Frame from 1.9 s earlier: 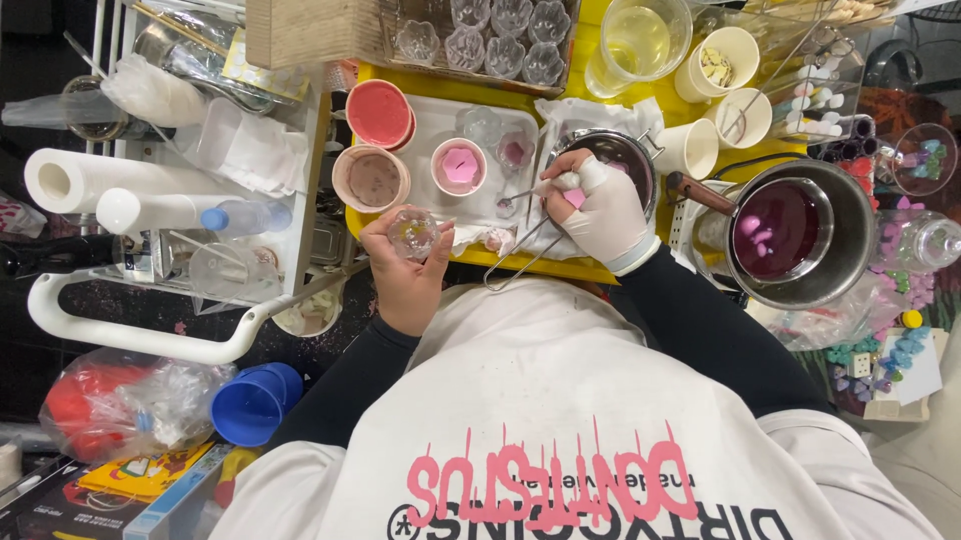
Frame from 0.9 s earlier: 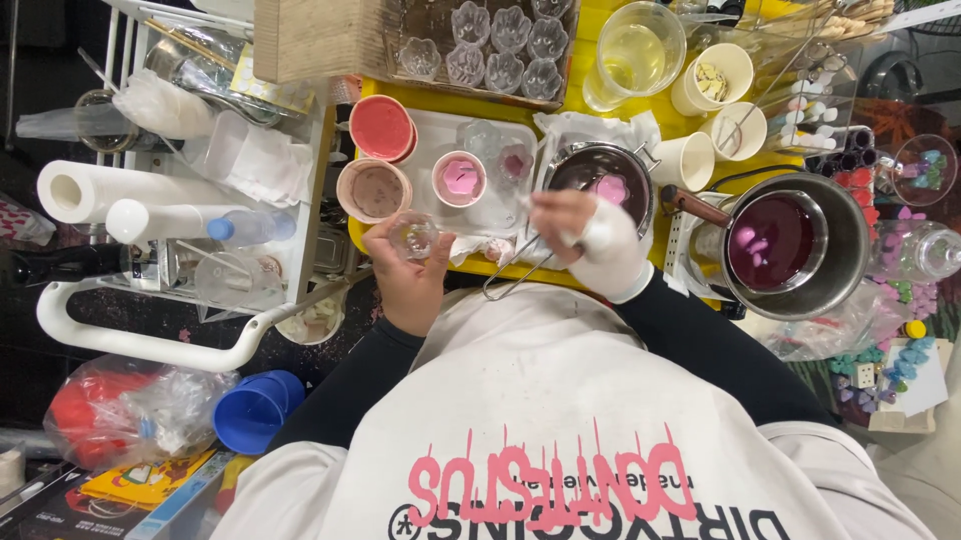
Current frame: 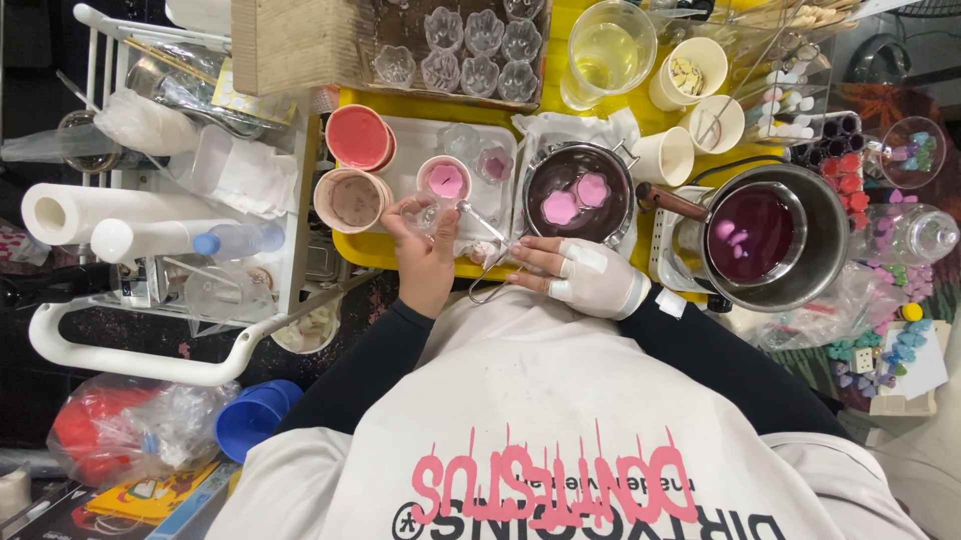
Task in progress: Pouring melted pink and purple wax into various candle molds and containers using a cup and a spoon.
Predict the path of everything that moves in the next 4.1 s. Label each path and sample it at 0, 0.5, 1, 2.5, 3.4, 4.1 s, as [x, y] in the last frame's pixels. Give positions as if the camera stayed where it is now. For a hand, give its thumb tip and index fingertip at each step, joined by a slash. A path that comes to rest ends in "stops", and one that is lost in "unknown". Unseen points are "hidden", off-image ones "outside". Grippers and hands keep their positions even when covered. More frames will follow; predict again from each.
clear flower-shaped mold: [431, 220] [427, 224] [423, 236] [494, 256] [497, 270] [485, 258]
metal spatula with white wrapped handle: [518, 252] [531, 213] [531, 190] [602, 293] [639, 212] [579, 285]
left hand: [451, 216]/[421, 203] [451, 222]/[418, 209] [452, 238]/[416, 221] [494, 205]/[509, 253] [495, 222]/[508, 251] [486, 213]/[502, 250]
right hand: [544, 282]/[511, 275] [538, 238]/[536, 214] [541, 196]/[547, 183] [636, 294]/[643, 305] [689, 197]/[707, 173] [610, 294]/[631, 281]

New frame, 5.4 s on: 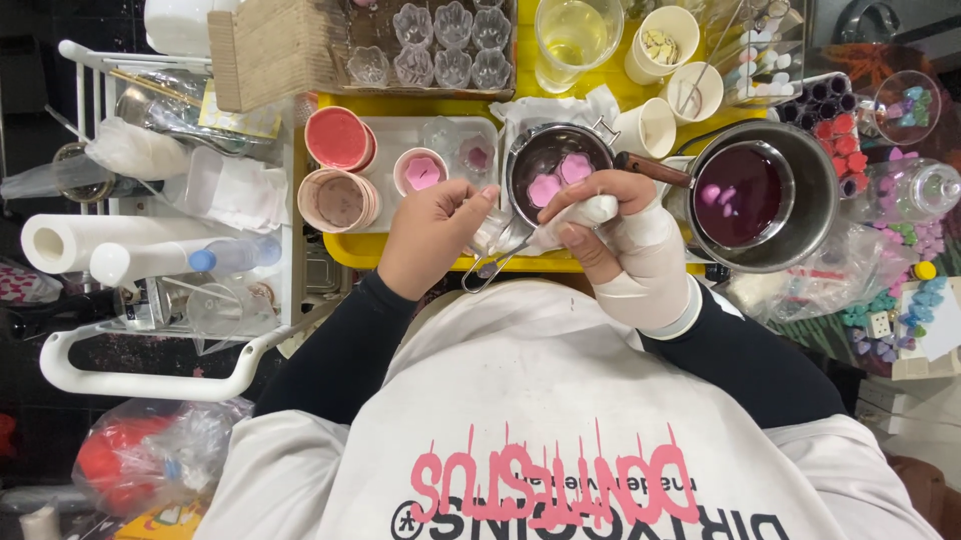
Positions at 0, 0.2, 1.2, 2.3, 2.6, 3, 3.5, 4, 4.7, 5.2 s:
clear flower-shaped mold: [483, 233] [473, 220] [478, 177] hidden hidden [370, 10] stops
metal spatula with white wrapped handle: [556, 219] [596, 213] [674, 148] [686, 103] [686, 98] [705, 104] [762, 125] [796, 133] [784, 139] [754, 143]
flower-shaped mold with pink wax: [544, 191] [544, 191] [544, 191] [544, 191] [544, 191] [544, 191] [535, 163] [529, 160] [515, 161] [522, 164]
left hand: [492, 194]/[482, 221] [459, 172]/[482, 195] [486, 199]/[486, 133] outside outside [536, 156]/[523, 111] [545, 164]/[537, 133] [560, 171]/[557, 126] [559, 175]/[540, 137] [563, 176]/[546, 136]
right hand: [567, 234]/[583, 195] [626, 200]/[652, 163] [737, 139]/[753, 115] [760, 92]/[771, 75] [761, 90]/[778, 71] [786, 100]/[797, 80] [849, 125]/[866, 103] [890, 123]/[905, 98] [870, 120]/[881, 89] [838, 130]/[855, 101]

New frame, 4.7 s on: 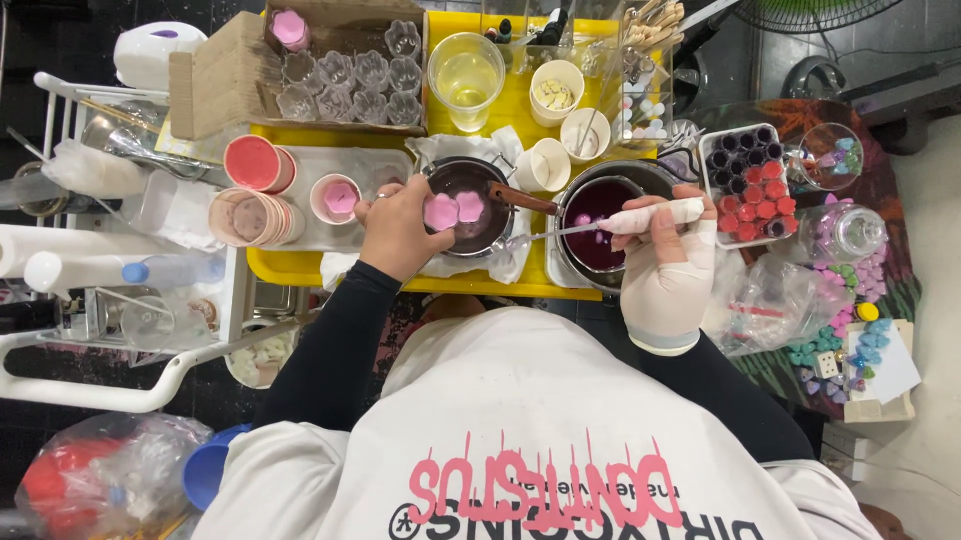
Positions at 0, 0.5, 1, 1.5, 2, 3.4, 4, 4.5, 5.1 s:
metal spatula with white wrapped handle: [607, 225] [579, 228] [448, 238] [352, 273] [351, 274] [363, 197] [359, 193] [361, 206] [348, 254]
flower-shaped mold with pink wax: [440, 213] [440, 215] [405, 229] [362, 242] stops
left hand: [447, 237]/[429, 203] [451, 238]/[434, 202] [417, 247]/[410, 210] [381, 258]/[369, 227] [399, 264]/[376, 230] [387, 256]/[373, 226] [383, 254]/[368, 225] [386, 258]/[368, 223] [392, 266]/[382, 236]
right hand: [668, 215]/[679, 189] [639, 224]/[655, 199] [471, 253]/[490, 234] [388, 277]/[350, 277] [376, 279]/[334, 279] [363, 174]/[375, 153] [356, 166]/[366, 145] [367, 195]/[376, 169] [341, 276]/[347, 254]

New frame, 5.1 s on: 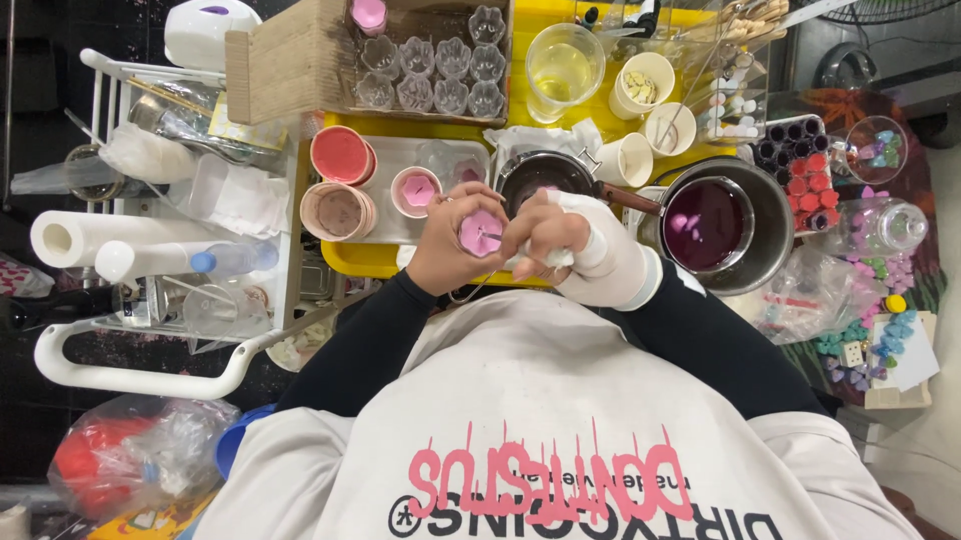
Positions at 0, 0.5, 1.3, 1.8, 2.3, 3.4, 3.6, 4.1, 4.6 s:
metal spatula with white wrapped handle: [529, 249] [534, 258] [571, 265] [574, 244] [550, 245] [569, 192] stops
flower-shaped mold with pink wax: [482, 233] [492, 239] [494, 252] [498, 221] [507, 224] stops
left hand: [508, 258]/[501, 227] [517, 263]/[511, 230] [518, 282]/[519, 255] [527, 225]/[510, 200] [535, 227]/[521, 204] [530, 239]/[519, 214] [532, 239]/[520, 215] [533, 235]/[518, 212] [533, 231]/[517, 209]
right hand: [511, 272]/[538, 250] [539, 263]/[549, 251] [569, 287]/[599, 261] [575, 232]/[614, 241] [539, 227]/[569, 242] [579, 148]/[607, 142] [579, 147]/[608, 140] [588, 156]/[618, 152] [582, 149]/[612, 142]

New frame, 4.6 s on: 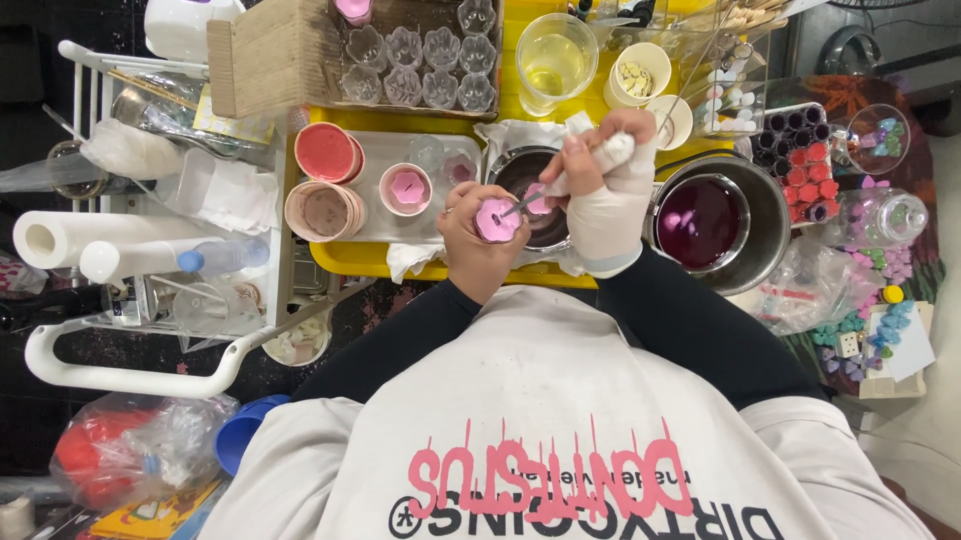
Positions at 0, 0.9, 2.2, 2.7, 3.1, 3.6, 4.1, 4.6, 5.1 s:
metal spatula with white wrapped handle: [563, 183] [576, 199] [566, 245] [585, 221] [584, 245] [584, 224] [576, 222] [570, 208] [547, 190]
flower-shaped mold with pink wax: [497, 219] [500, 226] [521, 267] [503, 258] [522, 267] [516, 277] [513, 278] [518, 284] [493, 254]
left hand: [526, 225]/[510, 202] [530, 229]/[513, 206] [534, 297]/[544, 261] [525, 278]/[525, 250] [532, 302]/[535, 255] [533, 315]/[536, 287] [528, 314]/[533, 289] [528, 321]/[537, 294] [513, 282]/[514, 253]
right hand: [575, 141]/[605, 134] [595, 161]/[625, 157] [543, 237]/[548, 243] [588, 178]/[621, 169] [583, 205]/[619, 191] [579, 182]/[613, 165] [575, 171]/[606, 155] [561, 165]/[588, 143] [540, 150]/[566, 130]

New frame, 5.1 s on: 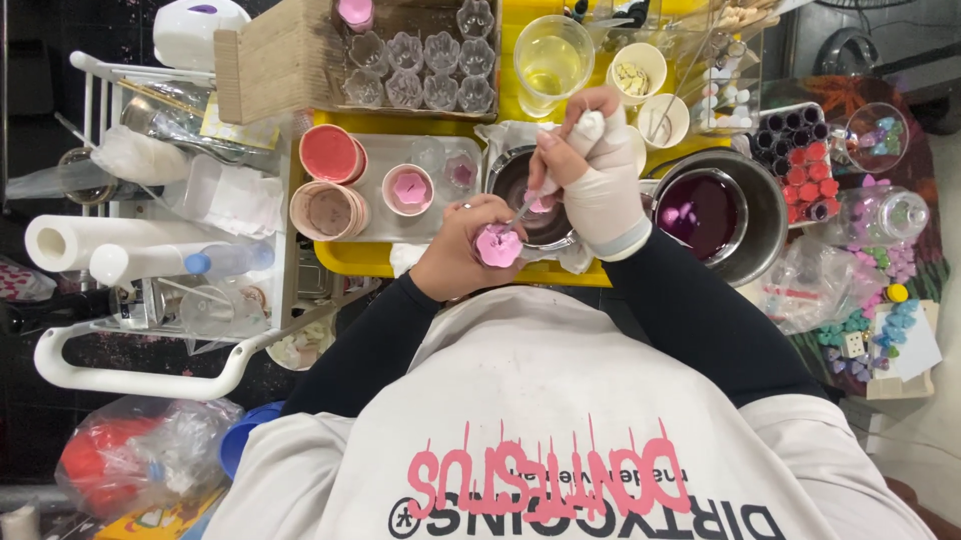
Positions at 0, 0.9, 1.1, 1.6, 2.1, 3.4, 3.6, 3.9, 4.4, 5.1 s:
metal spatula with white wrapped handle: [551, 180] [454, 133] [460, 120] [429, 180] [452, 209] [409, 259] [416, 254] [410, 260] [416, 256] [412, 264]
flower-shaped mold with pink wax: [499, 246] [416, 209] [409, 219] [389, 233] [376, 246] [372, 262] [375, 262] stops
left hand: [518, 274]/[519, 244] [454, 208]/[402, 193] [447, 214]/[401, 202] [419, 227]/[386, 215] [407, 252]/[381, 224] [388, 289]/[399, 233] [388, 291]/[401, 224] [389, 291]/[397, 222] [384, 286]/[397, 224] [394, 293]/[396, 227]
right hand: [543, 140]/[569, 121] [456, 79]/[461, 85] [469, 67]/[475, 74] [434, 185]/[424, 172] [442, 222]/[464, 207] [429, 295]/[446, 299] [432, 288]/[449, 292] [425, 291]/[439, 297] [432, 290]/[446, 297] [429, 291]/[447, 307]

